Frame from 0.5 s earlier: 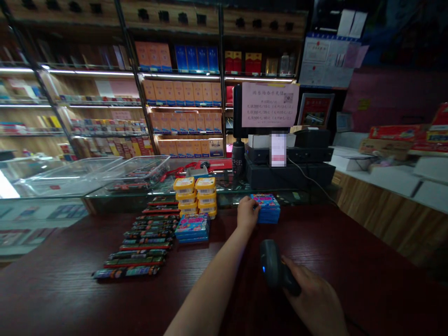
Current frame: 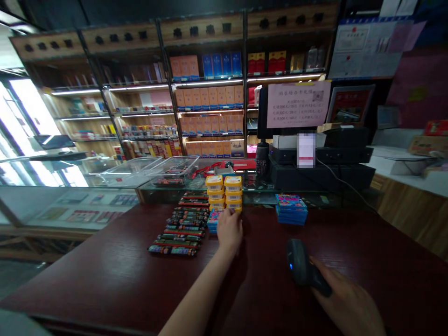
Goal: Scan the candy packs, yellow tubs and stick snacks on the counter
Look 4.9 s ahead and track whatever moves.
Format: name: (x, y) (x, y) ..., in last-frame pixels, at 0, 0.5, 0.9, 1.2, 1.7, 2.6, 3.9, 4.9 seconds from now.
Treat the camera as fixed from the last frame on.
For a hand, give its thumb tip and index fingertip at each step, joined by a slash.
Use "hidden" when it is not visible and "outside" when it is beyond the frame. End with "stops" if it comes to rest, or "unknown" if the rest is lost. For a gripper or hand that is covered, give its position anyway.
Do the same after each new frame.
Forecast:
black barcode scanner: (302, 265) (301, 262) (303, 264) (301, 263) (297, 259) (296, 259) (299, 259) (301, 264)
blue and pink candy pack: (216, 216) (222, 215) (224, 217) (244, 217) (253, 218) (263, 205) (290, 195) (288, 198)
blue and pink candy pack: hidden hidden hidden (220, 217) (220, 217) (220, 217) (220, 217) (230, 221)
left hand: (240, 220)/(241, 216) (233, 231)/(230, 225) (230, 227)/(233, 225) (235, 222)/(239, 218) (248, 224)/(245, 228) (256, 215)/(257, 212) (284, 202)/(283, 198) (229, 228)/(235, 224)
right hand: (316, 279)/(310, 259) (318, 279)/(310, 260) (317, 280)/(312, 261) (316, 278)/(309, 258) (294, 280)/(295, 265) (314, 276)/(306, 255) (315, 275)/(308, 255) (315, 279)/(310, 260)

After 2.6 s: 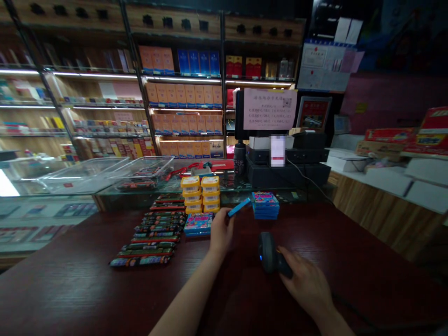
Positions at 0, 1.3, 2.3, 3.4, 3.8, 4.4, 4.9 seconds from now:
blue and pink candy pack: (239, 206) (265, 195) (263, 198) (263, 198) (263, 198) hidden hidden
blue and pink candy pack: (199, 221) (199, 221) (208, 225) (224, 221) (220, 220) (265, 193) (263, 195)
left hand: (233, 217)/(234, 213) (259, 202)/(259, 198) (206, 232)/(213, 228) (221, 230)/(216, 228) (220, 228)/(216, 226) (259, 196)/(262, 195) (253, 201)/(253, 194)
right hand: (286, 268)/(278, 250) (286, 267)/(280, 250) (286, 271)/(282, 254) (264, 279)/(264, 262) (282, 267)/(276, 250) stops

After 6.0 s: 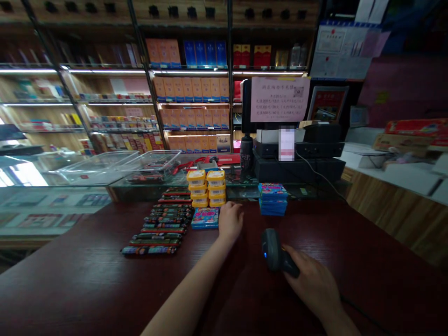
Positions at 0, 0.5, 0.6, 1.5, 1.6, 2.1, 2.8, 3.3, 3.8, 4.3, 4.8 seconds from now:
black barcode scanner: (275, 252) (276, 253) (276, 253) (263, 246) (263, 246) (271, 246) (270, 252) stops
blue and pink candy pack: (206, 217) (208, 216) (208, 215) (222, 208) (223, 208) (226, 212) (267, 183) (273, 186) stops
blue and pink candy pack: hidden hidden hidden (203, 219) (203, 219) (203, 219) (203, 219) (203, 219) (203, 219) (214, 217) (225, 223)
left hand: (241, 213)/(243, 206) (216, 227)/(214, 224) (213, 224)/(215, 224) (215, 216)/(211, 219) (217, 217)/(213, 218) (218, 216)/(214, 217) (256, 190)/(260, 187) (268, 194)/(270, 186) (265, 192)/(264, 189) (221, 223)/(212, 218) (230, 234)/(216, 220)
right hand: (289, 265)/(282, 246) (289, 265)/(283, 248) (289, 265)/(283, 248) (257, 270)/(264, 259) (258, 269)/(264, 259) (281, 262)/(278, 245) (285, 263)/(278, 246) (285, 263)/(278, 246) (286, 264)/(279, 247) stops

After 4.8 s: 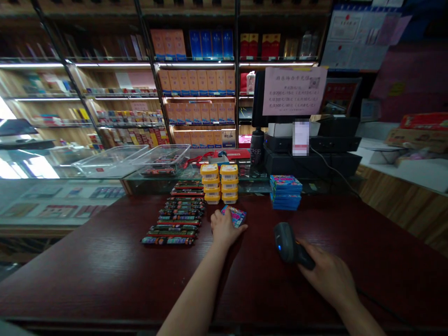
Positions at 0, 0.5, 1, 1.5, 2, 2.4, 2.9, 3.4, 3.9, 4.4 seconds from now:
black barcode scanner: (288, 245) (287, 243) (281, 237) (284, 238) (287, 242) (287, 242) (285, 242) (285, 243) stops
blue and pink candy pack: (234, 217) (235, 202) (238, 202) (238, 202) (236, 202) (244, 183) (291, 178) (285, 177) stops
left hand: (243, 226)/(229, 213) (223, 201)/(232, 201) (229, 206)/(232, 202) (230, 205)/(231, 201) (233, 207)/(231, 201) (247, 190)/(241, 186) (289, 185)/(295, 178) (279, 182)/(278, 180) (256, 181)/(258, 178) (220, 174)/(224, 171)
right hand: (304, 257)/(297, 242) (301, 257)/(295, 242) (281, 256)/(281, 240) (284, 259)/(283, 245) (298, 255)/(295, 239) (298, 254)/(294, 237) (297, 254)/(293, 238) (297, 254)/(293, 238) (295, 257)/(292, 240) (296, 258)/(291, 242)

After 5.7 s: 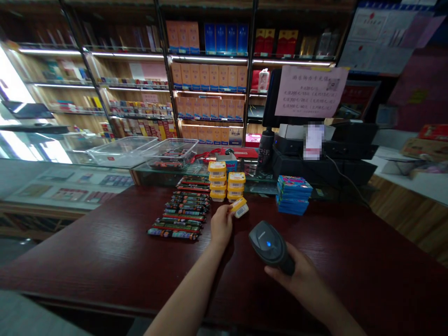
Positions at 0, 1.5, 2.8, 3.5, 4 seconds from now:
black barcode scanner: (270, 247) (287, 249) (282, 249) (278, 248) (288, 249)
yellow tub: (239, 208) (270, 196) stops
yellow tub: (237, 178) (237, 178) (239, 206) (240, 207) (264, 209)
left hand: (231, 213)/(233, 210) (266, 205)/(267, 192) (233, 210)/(233, 208) (234, 214)/(235, 211) (257, 215)/(262, 214)
right hand: (267, 266)/(267, 245) (302, 262)/(293, 247) (287, 265)/(282, 248) (289, 263)/(283, 249) (304, 262)/(295, 246)

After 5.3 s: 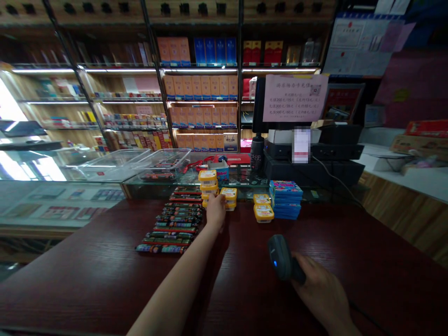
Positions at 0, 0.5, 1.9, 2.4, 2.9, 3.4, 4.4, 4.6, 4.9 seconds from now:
black barcode scanner: (283, 259) (282, 259) (273, 258) (276, 261) (277, 261) (277, 261) (277, 264) (274, 265) (261, 264)
yellow tub: (229, 194) (228, 195) (229, 215) (252, 195) (263, 193) stops
yellow tub: (230, 205) (230, 205) (230, 205) (230, 205) (230, 205) (230, 205) (229, 213) (228, 214) (224, 213)
left hand: (223, 201)/(226, 198) (224, 201)/(226, 199) (225, 220)/(224, 219) (247, 203)/(249, 201) (257, 198)/(259, 193) (254, 200)/(257, 194) (222, 221)/(227, 217) (223, 222)/(227, 217) (220, 219)/(220, 218)
right hand: (298, 272)/(289, 257) (298, 271)/(287, 258) (285, 273)/(278, 260) (291, 272)/(282, 258) (293, 271)/(282, 258) (293, 271)/(282, 258) (294, 275)/(282, 261) (288, 277)/(278, 265) (263, 282)/(259, 265)

